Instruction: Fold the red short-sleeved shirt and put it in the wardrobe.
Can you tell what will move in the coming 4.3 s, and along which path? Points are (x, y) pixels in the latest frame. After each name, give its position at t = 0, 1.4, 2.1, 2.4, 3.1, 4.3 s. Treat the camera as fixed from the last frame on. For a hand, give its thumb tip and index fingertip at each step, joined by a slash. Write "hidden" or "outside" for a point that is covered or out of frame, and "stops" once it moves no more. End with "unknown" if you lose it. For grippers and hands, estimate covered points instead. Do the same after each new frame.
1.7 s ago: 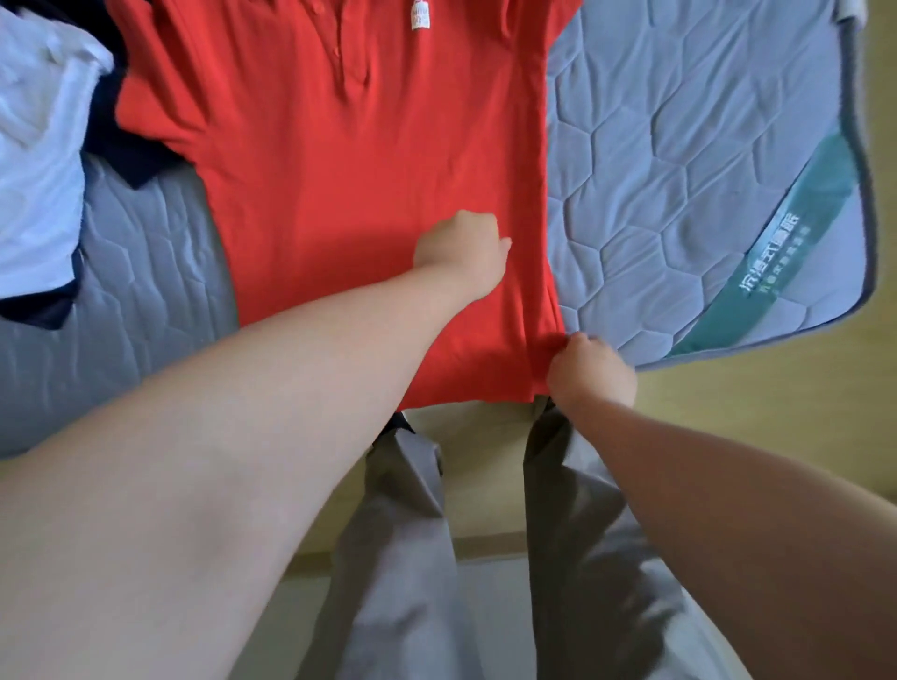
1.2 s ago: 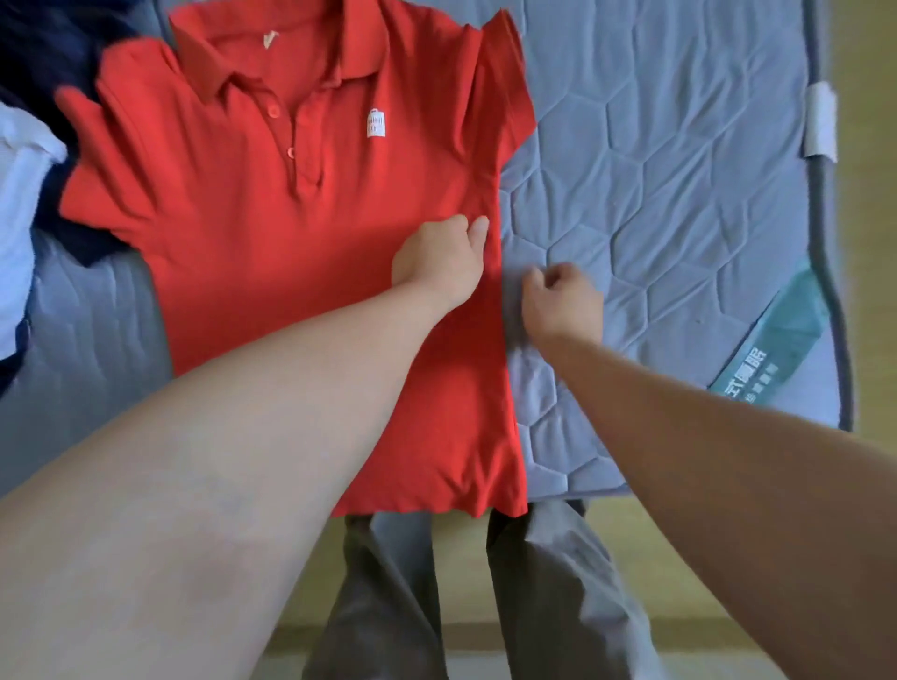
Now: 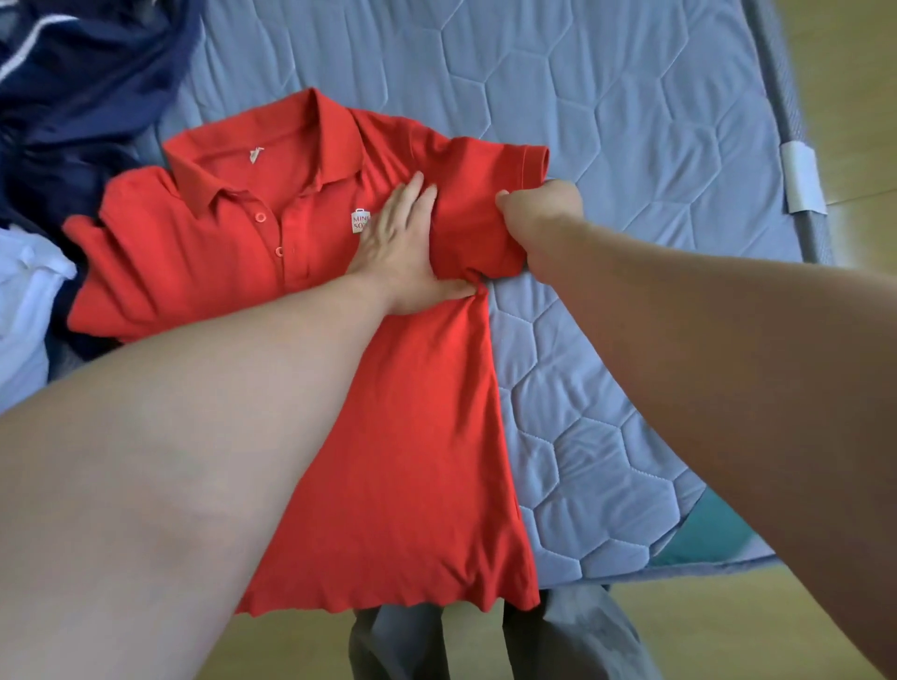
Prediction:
red short-sleeved polo shirt: (343, 358) (326, 358) (290, 364) (271, 365) (328, 357) (318, 474)
left hand: (470, 292)/(427, 187) (109, 254)/(92, 261) (29, 308)/(61, 322) (67, 309)/(66, 301) (193, 197)/(147, 202) (200, 562)/(203, 553)
right hand: (505, 195)/(509, 196) (198, 341)/(173, 264) (162, 345)/(142, 235) (185, 353)/(175, 260) (348, 153)/(407, 138) (427, 531)/(451, 525)

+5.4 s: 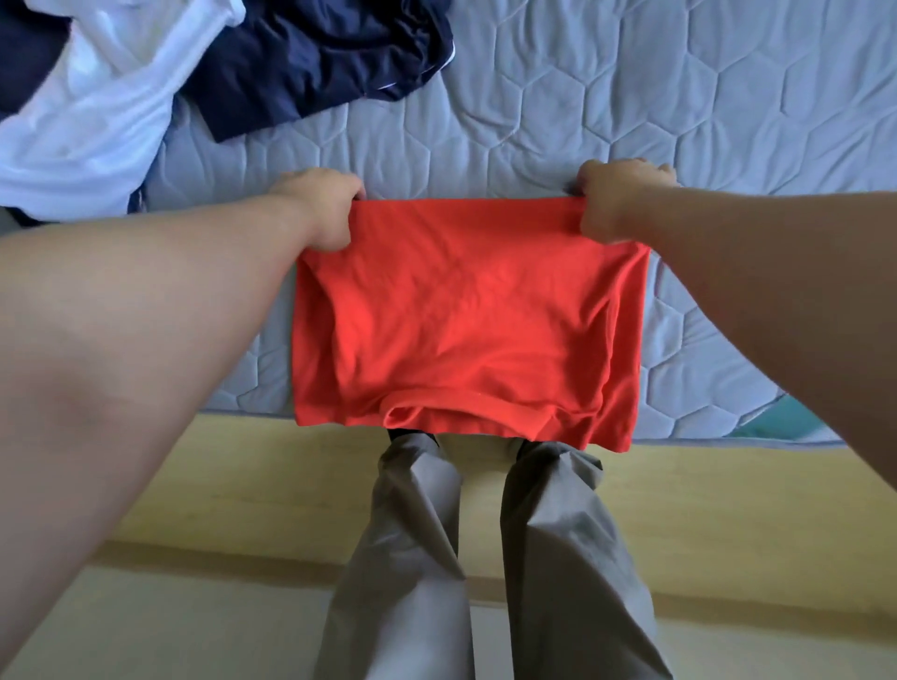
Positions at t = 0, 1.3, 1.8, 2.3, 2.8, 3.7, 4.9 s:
red short-sleeved polo shirt: (472, 315) (456, 293) (451, 294) (460, 297) (452, 297) (449, 102) (500, 247)
left hand: (339, 229)/(362, 201) (291, 317)/(305, 310) (433, 291)/(421, 246) (345, 282)/(311, 248) (324, 263)/(279, 266) (219, 170)/(245, 129) (485, 215)/(454, 175)
right hand: (598, 222)/(587, 198) (596, 354)/(584, 334) (462, 276)/(481, 240) (558, 266)/(595, 229) (579, 262)/(602, 241) (691, 138)/(684, 92) (634, 175)/(637, 213)

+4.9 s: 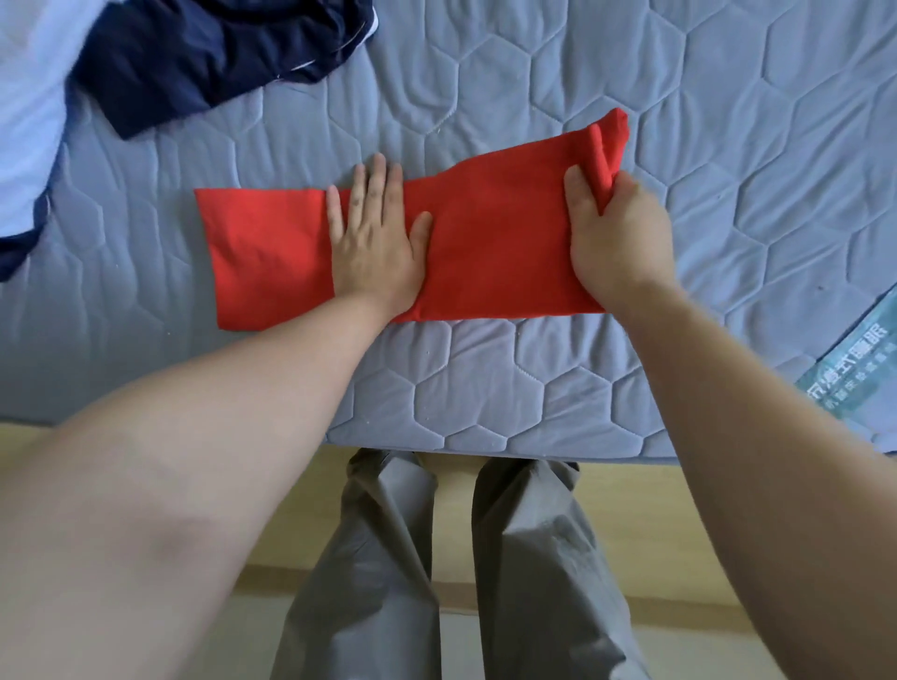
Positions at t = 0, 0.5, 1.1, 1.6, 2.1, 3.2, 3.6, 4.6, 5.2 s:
red short-sleeved polo shirt: (437, 250) (252, 230) (282, 253) (246, 269) hidden hidden hidden hidden hidden
right hand: (578, 164)/(586, 208) (238, 142)/(274, 212) (275, 198)/(304, 200) (289, 181)/(341, 258) unknown

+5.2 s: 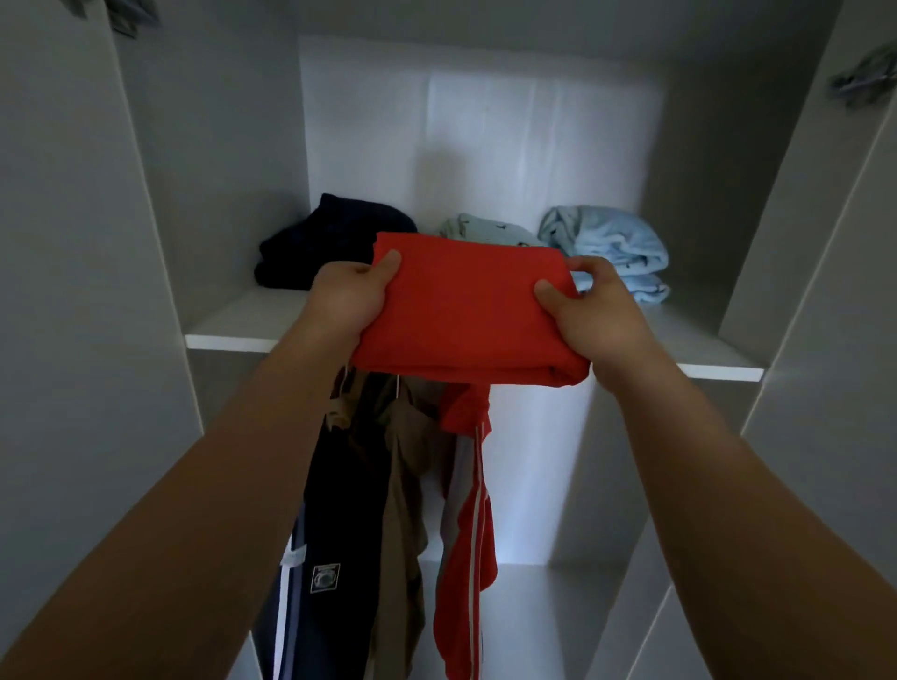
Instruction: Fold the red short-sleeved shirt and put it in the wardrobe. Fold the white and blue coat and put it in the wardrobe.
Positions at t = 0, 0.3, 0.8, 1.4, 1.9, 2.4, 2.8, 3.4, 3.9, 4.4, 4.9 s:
left hand: (399, 246)/(398, 279) (423, 252)/(390, 239) (461, 299)/(450, 282) (510, 298)/(504, 265) (737, 331)/(731, 295) outside unknown
right hand: (539, 275)/(561, 262) (529, 268)/(550, 258) (493, 300)/(507, 294) (548, 282)/(547, 284) (821, 338)/(836, 299) outside unknown

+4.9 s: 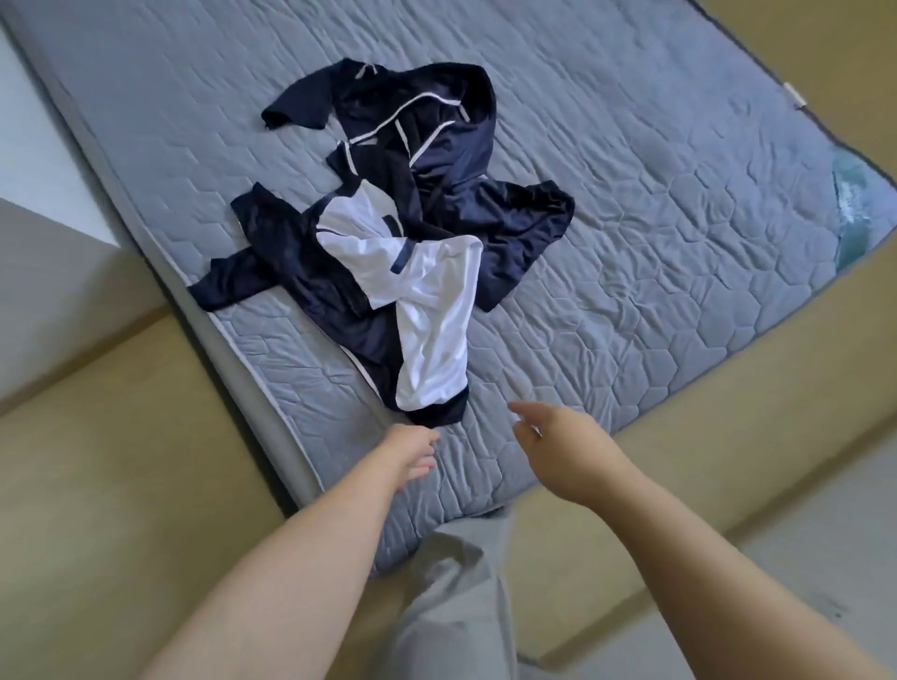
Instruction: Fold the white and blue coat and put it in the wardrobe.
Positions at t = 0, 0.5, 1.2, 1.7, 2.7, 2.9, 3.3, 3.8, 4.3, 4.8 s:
white and navy zip jacket: (385, 287) (402, 287) (405, 301) (428, 343) (462, 371) (467, 369) (603, 346) (544, 342) (610, 331) (648, 308)
left hand: (439, 439)/(436, 444) (446, 386)/(445, 393) (434, 400)/(419, 393) (412, 353)/(418, 380) unknown
right hand: (519, 417)/(508, 394) (527, 374)/(520, 358) (525, 393)/(520, 377) (493, 408)/(494, 355) unknown

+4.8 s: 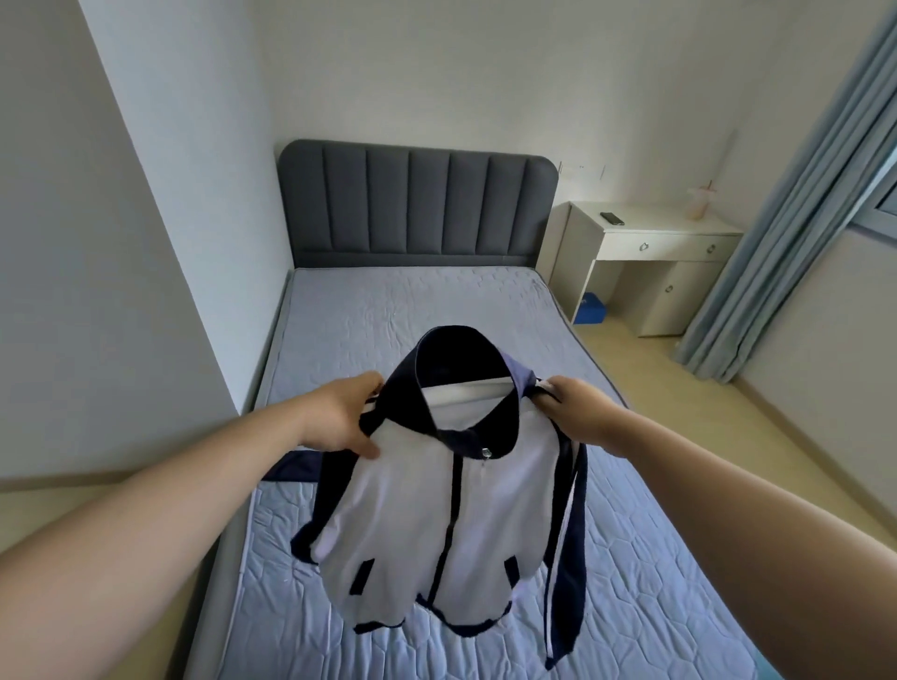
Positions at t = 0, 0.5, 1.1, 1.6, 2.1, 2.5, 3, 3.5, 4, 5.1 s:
white and navy zip jacket: (453, 512) (494, 500) (525, 492) (541, 581) outside (426, 607) (413, 621) (413, 615) (457, 577) (412, 607)
left hand: (381, 454)/(388, 410) (359, 423)/(364, 440) (377, 396)/(358, 417) (385, 520)/(370, 559) (359, 632)/(317, 659) (342, 516)/(322, 537) (364, 635)/(368, 609) (469, 622)/(472, 615) (530, 528)/(535, 547) (435, 617)/(432, 618)
right hand: (531, 394)/(548, 412) (598, 433)/(586, 429) (662, 408)/(662, 405) (653, 474)/(665, 481) (634, 583)/(639, 570) (499, 511)/(505, 508) (461, 640)/(458, 625) (523, 625)/(543, 625) (580, 553)/(582, 542) outside

